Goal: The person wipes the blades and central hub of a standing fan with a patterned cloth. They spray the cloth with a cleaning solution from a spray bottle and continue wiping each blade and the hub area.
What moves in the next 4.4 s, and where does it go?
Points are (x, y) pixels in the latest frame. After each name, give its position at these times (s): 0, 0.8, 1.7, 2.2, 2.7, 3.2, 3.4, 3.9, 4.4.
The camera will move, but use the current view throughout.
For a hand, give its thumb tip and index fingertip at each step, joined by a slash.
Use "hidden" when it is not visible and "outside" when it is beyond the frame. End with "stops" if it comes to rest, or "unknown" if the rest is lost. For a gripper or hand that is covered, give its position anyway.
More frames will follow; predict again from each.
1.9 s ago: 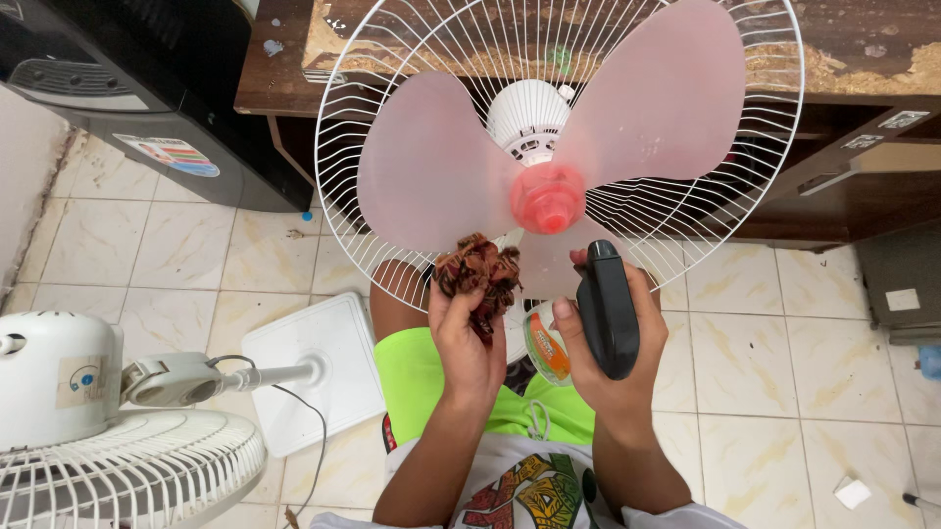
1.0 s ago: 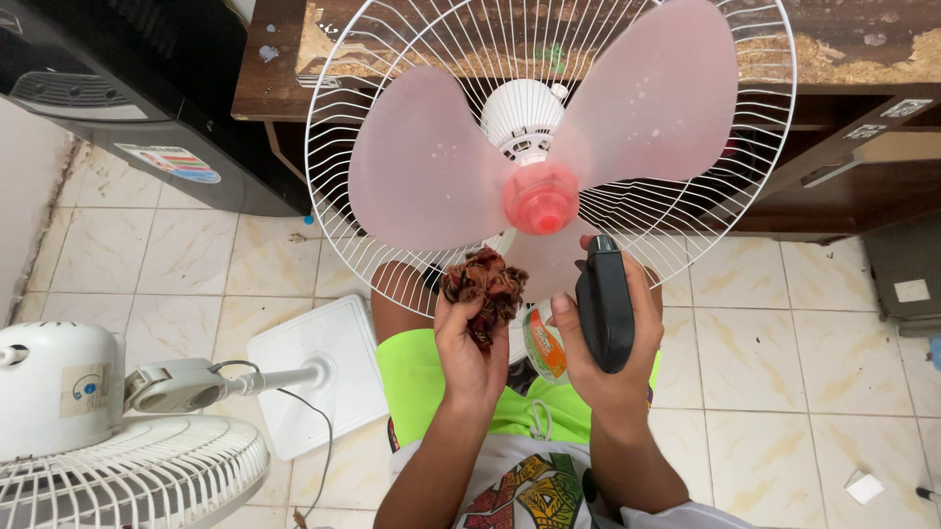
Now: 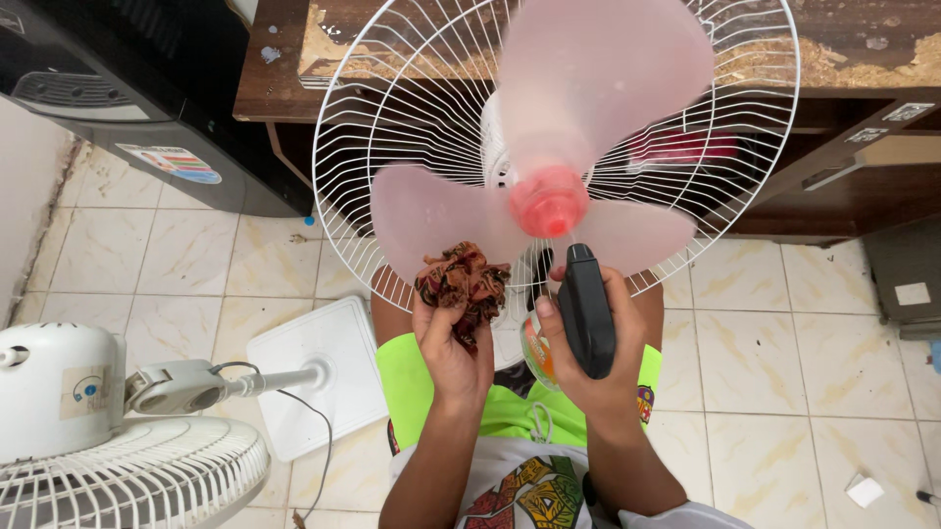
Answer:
red-brown patterned cloth: (465, 285) (595, 250) (874, 124) (830, 158) (785, 199) (702, 230) (709, 251) (718, 198) (604, 94)
spray bottle with black trigger: (570, 323) (690, 285) (933, 145) outside outside stops
standing fan with pink blades: (547, 188) (547, 188) (547, 188) (547, 188) (547, 188) (547, 188) (547, 188) (581, 207) (573, 203)
left hand: (458, 305)/(446, 259) (582, 274)/(584, 219) (882, 149)/(857, 107) (838, 182)/(818, 144) (794, 218)/(779, 181) (678, 259)/(696, 191) (719, 291)/(698, 183) (635, 137)/(640, 112) (505, 105)/(587, 93)
right hand: (540, 302)/(563, 275) (680, 265)/(716, 196) outside outside outside (679, 269)/(733, 185) (694, 252)/(738, 206) (713, 209)/(747, 182) (611, 131)/(628, 64)

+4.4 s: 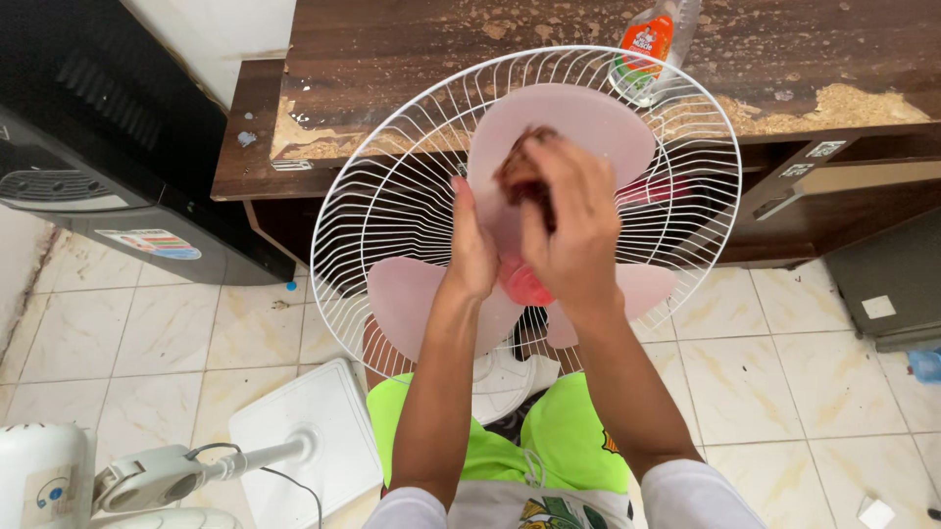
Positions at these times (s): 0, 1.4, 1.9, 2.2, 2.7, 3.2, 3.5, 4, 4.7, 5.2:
red-brown patterned cloth: (525, 170) (571, 129) (573, 126) (502, 234) (529, 179) (540, 134) (529, 172) (502, 198) (558, 134) (547, 160)
left hand: (451, 179)/(522, 161) (434, 180)/(542, 185) (448, 185)/(549, 195) (432, 185)/(508, 178) (430, 175)/(497, 151) (444, 189)/(511, 166) (432, 184)/(501, 167) (425, 193)/(477, 165) (443, 184)/(538, 205) (450, 181)/(538, 213)
right hand: (538, 197)/(538, 149) (564, 142)/(569, 98) (562, 149)/(569, 103) (496, 242)/(490, 206) (505, 228)/(494, 183) (520, 166)/(523, 137) (524, 191)/(533, 176) (501, 197)/(513, 191) (546, 148)/(555, 115) (544, 165)/(551, 142)

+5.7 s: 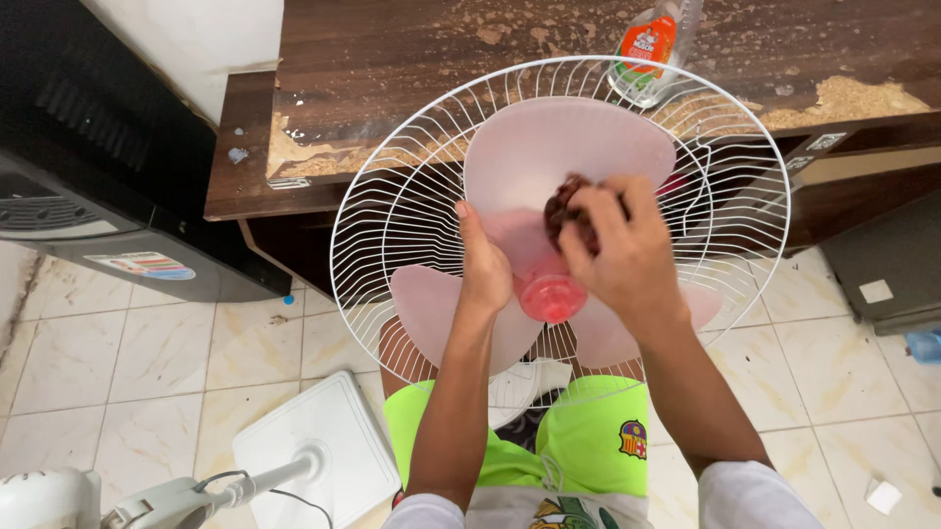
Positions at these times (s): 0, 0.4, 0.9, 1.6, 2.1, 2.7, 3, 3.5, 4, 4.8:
red-brown patterned cloth: (569, 209) (508, 224) (515, 184) (525, 209) (542, 168) (528, 148) (593, 174) (543, 228) (532, 232) (627, 161)
left hand: (459, 206)/(529, 193) (452, 203)/(518, 190) (453, 211)/(502, 182) (450, 207)/(500, 177) (450, 214)/(497, 184) (451, 213)/(509, 189) (448, 206)/(528, 204) (454, 210)/(518, 186) (457, 209)/(539, 180) (454, 205)/(543, 196)
right hand: (572, 218)/(579, 193) (519, 240)/(518, 217) (523, 202)/(522, 179) (519, 238)/(522, 211) (538, 194)/(549, 175) (525, 173)/(533, 149) (594, 175)/(609, 157) (546, 245)/(545, 227) (534, 254)/(526, 228) (608, 176)/(634, 142)

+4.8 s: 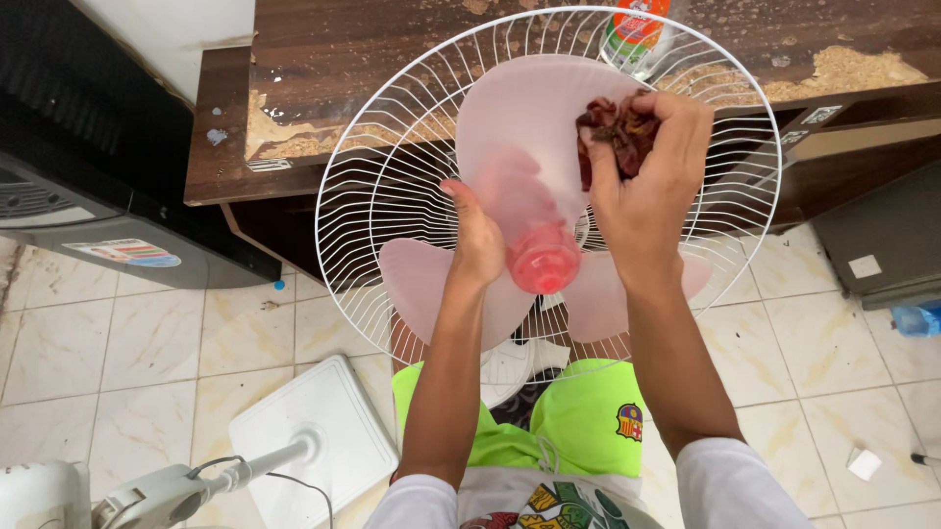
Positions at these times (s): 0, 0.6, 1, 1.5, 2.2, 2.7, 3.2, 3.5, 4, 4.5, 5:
red-brown patterned cloth: (615, 135) (562, 207) (564, 227) (554, 150) (532, 228) (525, 217) (527, 210) (681, 188) (693, 165) (693, 197) (550, 173)
left hand: (440, 184)/(532, 174) (446, 184)/(521, 166) (445, 190)/(526, 170) (447, 189)/(526, 158) (446, 180)/(535, 159) (453, 187)/(535, 166) (461, 174)/(523, 159) (493, 190)/(518, 164) (502, 199)/(531, 176) (496, 191)/(511, 173) (464, 179)/(521, 162)
right hand: (595, 151)/(621, 114) (582, 220)/(568, 198) (547, 228)/(558, 220) (540, 177)/(537, 157) (542, 252)/(520, 234) (531, 238)/(517, 216) (545, 245)/(521, 215) (701, 180)/(723, 162) (735, 131)/(675, 108) (703, 180)/(656, 140) (550, 257)/(514, 200)

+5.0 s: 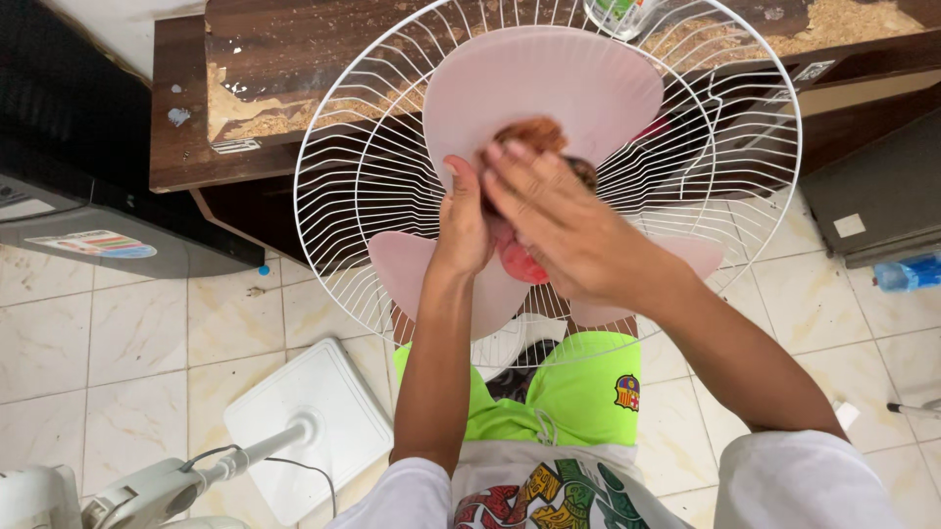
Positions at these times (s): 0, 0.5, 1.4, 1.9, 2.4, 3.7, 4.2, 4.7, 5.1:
red-brown patterned cloth: (535, 147) (506, 186) (600, 112) (589, 219) (369, 207) (489, 271) (554, 208) (510, 244) (459, 182)
standing fan with pink blades: (531, 228) (529, 229) (542, 226) (546, 240) (544, 241) (573, 266) (577, 270) (568, 253) (545, 237)
left hand: (445, 158)/(505, 137) (437, 165)/(517, 136) (443, 172)/(491, 136) (549, 321)/(463, 249) (391, 215)/(314, 201) (444, 265)/(480, 213) (484, 137)/(615, 135) (412, 193)/(522, 168) (478, 187)/(429, 134)
right hand: (539, 236)/(498, 178) (531, 211)/(504, 193) (615, 131)/(618, 81) (588, 236)/(637, 216) (672, 133)/(675, 90) (597, 116)/(597, 107) (581, 131)/(585, 112) (572, 90)/(571, 67) (553, 72)/(553, 56)

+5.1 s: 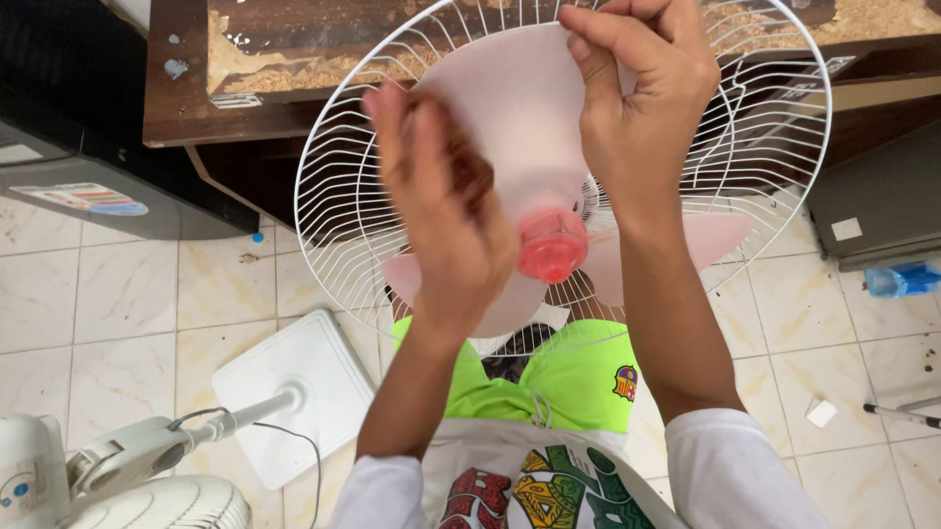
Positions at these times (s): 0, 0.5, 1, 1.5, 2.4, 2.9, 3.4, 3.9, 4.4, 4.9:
red-brown patterned cloth: (459, 154) (548, 165) (570, 186) (678, 97) (561, 187) (548, 176) (560, 176) (568, 176) (579, 196) (645, 225)
left hand: (478, 162)/(427, 96) (562, 230)/(582, 169) (552, 190)/(572, 149) (543, 197)/(463, 91) (518, 221)/(465, 78) (513, 231)/(465, 75) (528, 236)/(483, 76) (533, 235)/(484, 84) (541, 213)/(508, 95) (609, 214)/(644, 114)
right hand: (569, 37)/(571, 18) (583, 32)/(571, 11) (557, 216)/(593, 132) (669, 102)/(680, 72) (573, 213)/(558, 186) (533, 216)/(540, 186) (560, 218)/(551, 201) (567, 221)/(557, 200) (565, 245)/(558, 226) (600, 259)/(610, 246)

